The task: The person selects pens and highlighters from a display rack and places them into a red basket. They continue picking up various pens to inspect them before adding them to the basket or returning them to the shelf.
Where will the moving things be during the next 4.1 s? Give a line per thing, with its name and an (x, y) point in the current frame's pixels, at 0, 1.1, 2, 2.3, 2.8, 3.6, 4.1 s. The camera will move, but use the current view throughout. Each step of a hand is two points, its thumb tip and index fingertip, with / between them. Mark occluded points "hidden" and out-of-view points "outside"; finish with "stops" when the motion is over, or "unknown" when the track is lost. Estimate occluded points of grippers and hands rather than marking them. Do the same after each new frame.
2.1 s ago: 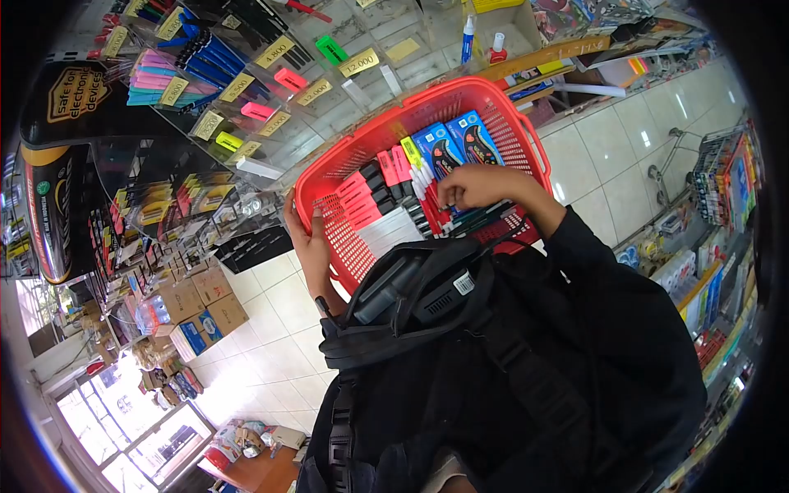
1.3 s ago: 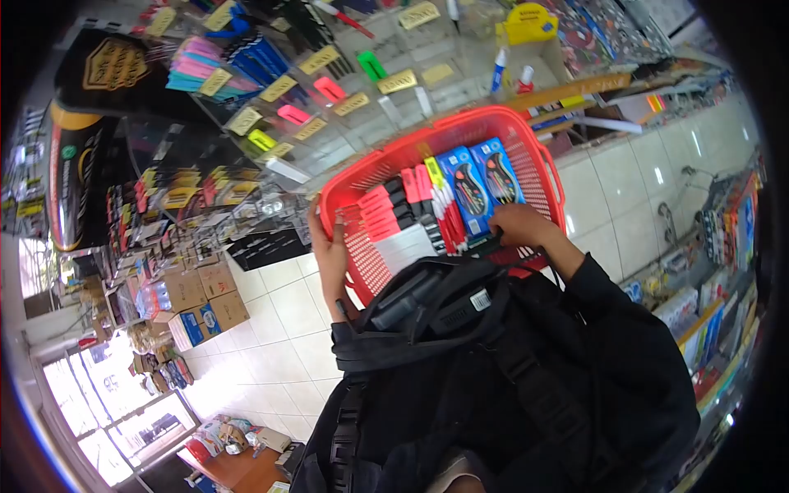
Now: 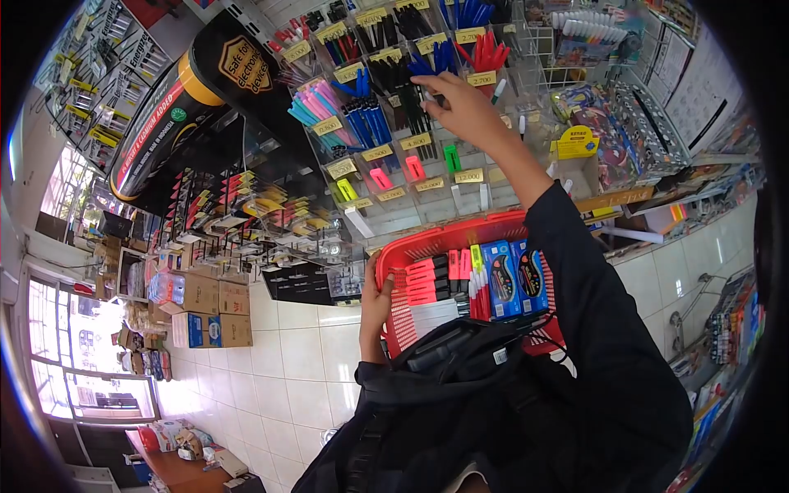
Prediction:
dark green pencil: (422, 108) (430, 109) (502, 268) (504, 273) (513, 280) (504, 322) hidden
right hand: (427, 105)/(417, 82) (428, 102)/(429, 85) (517, 256)/(509, 247) (515, 259)/(506, 251) (508, 262)/(504, 255) (513, 326)/(505, 318) (507, 287)/(505, 279)

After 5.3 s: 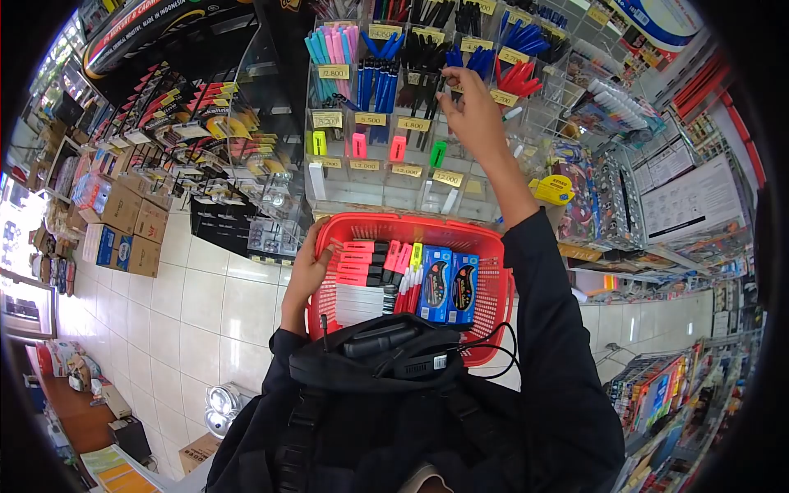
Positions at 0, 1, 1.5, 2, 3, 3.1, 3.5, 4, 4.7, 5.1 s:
dark green pencil: (432, 111) (472, 150) (457, 254) (469, 267) (432, 320) (432, 320) (430, 324) hidden hidden hidden
right hand: (440, 98)/(446, 75) (495, 129)/(482, 116) (464, 243)/(457, 234) (476, 253)/(470, 244) (438, 319)/(433, 311) (444, 322)/(438, 313) (447, 320)/(441, 316) (464, 246)/(462, 237) (435, 103)/(446, 67) (437, 109)/(436, 77)

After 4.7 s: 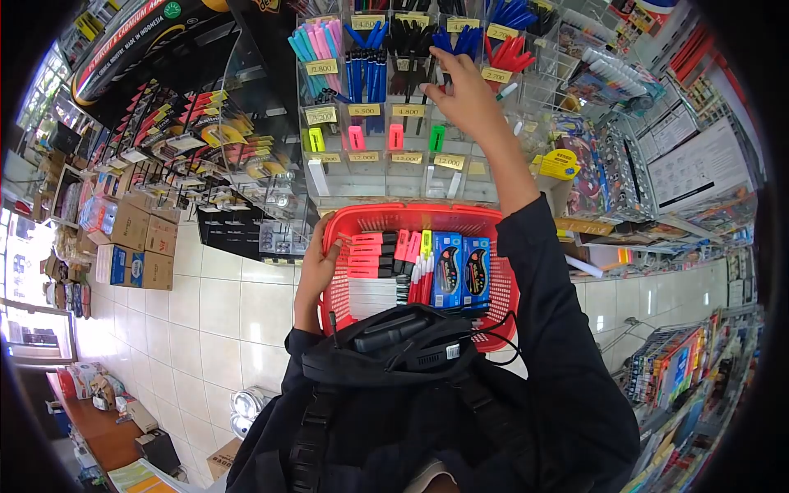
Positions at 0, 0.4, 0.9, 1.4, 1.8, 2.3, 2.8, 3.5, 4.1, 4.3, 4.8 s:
dark green pencil: (425, 92) (425, 92) (422, 100) (489, 118) (462, 237) (468, 254) (469, 252) (470, 251) (445, 302) (445, 307) hidden
right hand: (426, 87)/(433, 50) (429, 93)/(424, 60) (419, 97)/(422, 59) (502, 101)/(497, 92) (467, 227)/(459, 220) (470, 247)/(466, 245) (473, 247)/(464, 241) (473, 246)/(464, 236) (462, 298)/(450, 291) (464, 309)/(457, 303) (465, 280)/(463, 274)

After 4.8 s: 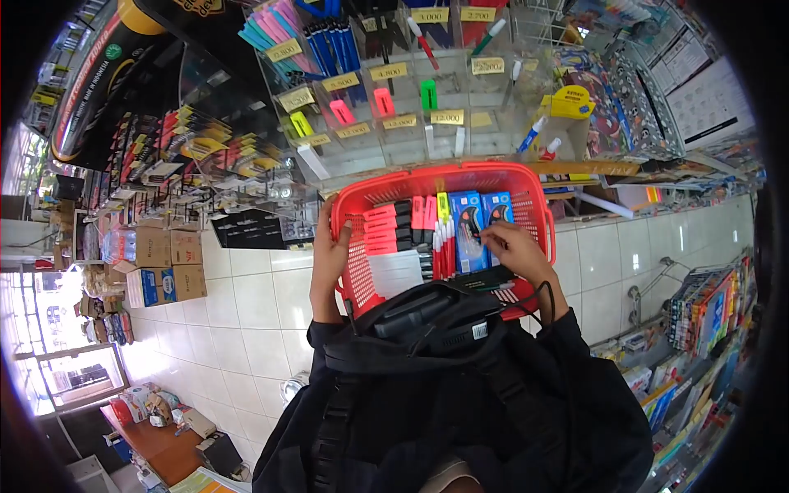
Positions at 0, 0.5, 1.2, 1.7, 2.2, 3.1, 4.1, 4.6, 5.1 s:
blue pencil: hidden (302, 77) (294, 74) (460, 193) (474, 207) (487, 252) (491, 266) stops
blue pencil: hidden hidden hidden hidden hidden hidden hidden (316, 79) (296, 68)
left hand: (348, 222)/(336, 196) (290, 127)/(279, 107) (267, 73)/(262, 70) (395, 172)/(397, 170) (418, 201)/(420, 198) (458, 251)/(462, 248) (451, 186)/(455, 172) (302, 85)/(291, 73) (261, 67)/(259, 60)
right hand: (487, 243)/(484, 237) (530, 198)/(540, 175) (533, 198)/(542, 175) (525, 206)/(529, 190) (518, 217)/(519, 217) (522, 208)/(525, 202) stops

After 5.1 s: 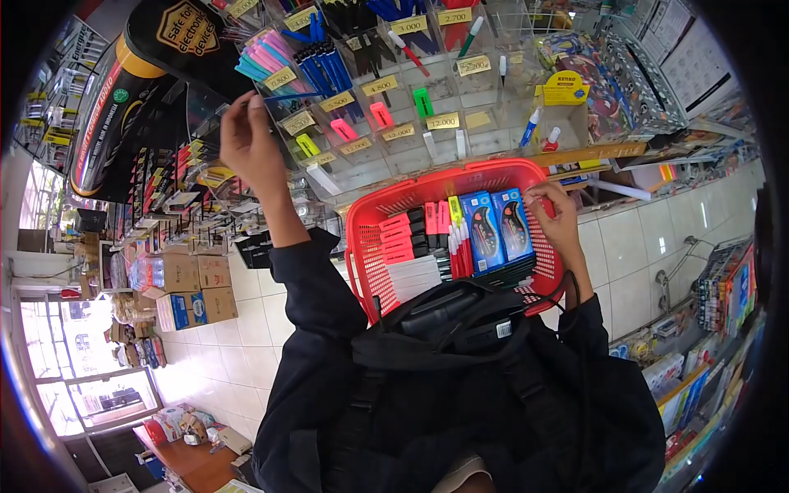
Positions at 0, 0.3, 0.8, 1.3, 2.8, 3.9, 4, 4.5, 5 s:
blue pencil: (286, 97) (366, 130) (483, 201) (485, 199) (504, 261) (504, 261) (504, 261) hidden hidden
blue pencil: hidden hidden hidden hidden hidden (320, 101) (358, 128) (484, 242) (504, 252)
left hand: (257, 99)/(255, 93) (293, 134)/(294, 126) (442, 196)/(445, 190) (443, 199)/(445, 192) (459, 215)/(463, 206) (298, 94)/(289, 97) (334, 119)/(327, 118) (478, 244)/(475, 239) (484, 262)/(481, 252)

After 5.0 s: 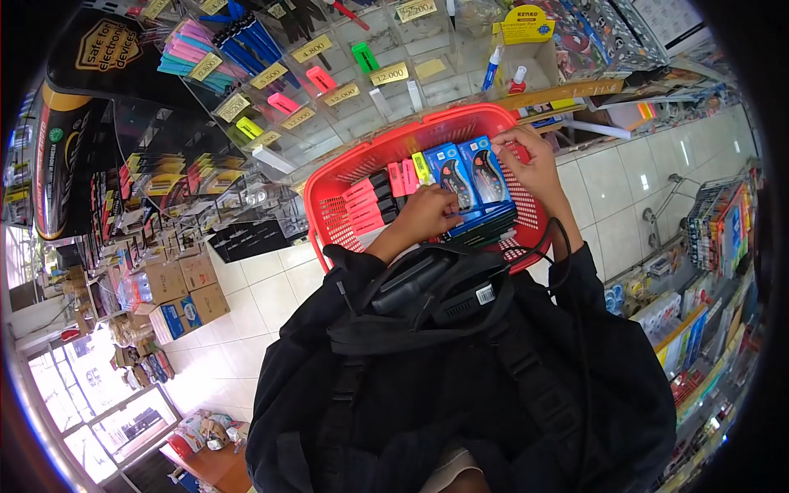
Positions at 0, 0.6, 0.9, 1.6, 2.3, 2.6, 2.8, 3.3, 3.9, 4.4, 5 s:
blue pencil: hidden hidden (251, 46) (340, 126) (477, 216) (478, 213) (478, 213) hidden hidden hidden hidden
blue pencil: hidden hidden hidden hidden hidden hidden hidden (221, 75) (408, 124) (472, 207) (476, 209)
left hand: (459, 219)/(454, 210) (262, 74)/(261, 70) (263, 48)/(257, 54) (354, 126)/(348, 119) (460, 207)/(464, 186) (428, 160)/(428, 149) (302, 88)/(296, 78) (213, 68)/(188, 71) (398, 116)/(387, 120) (452, 208)/(444, 199) (218, 84)/(205, 84)

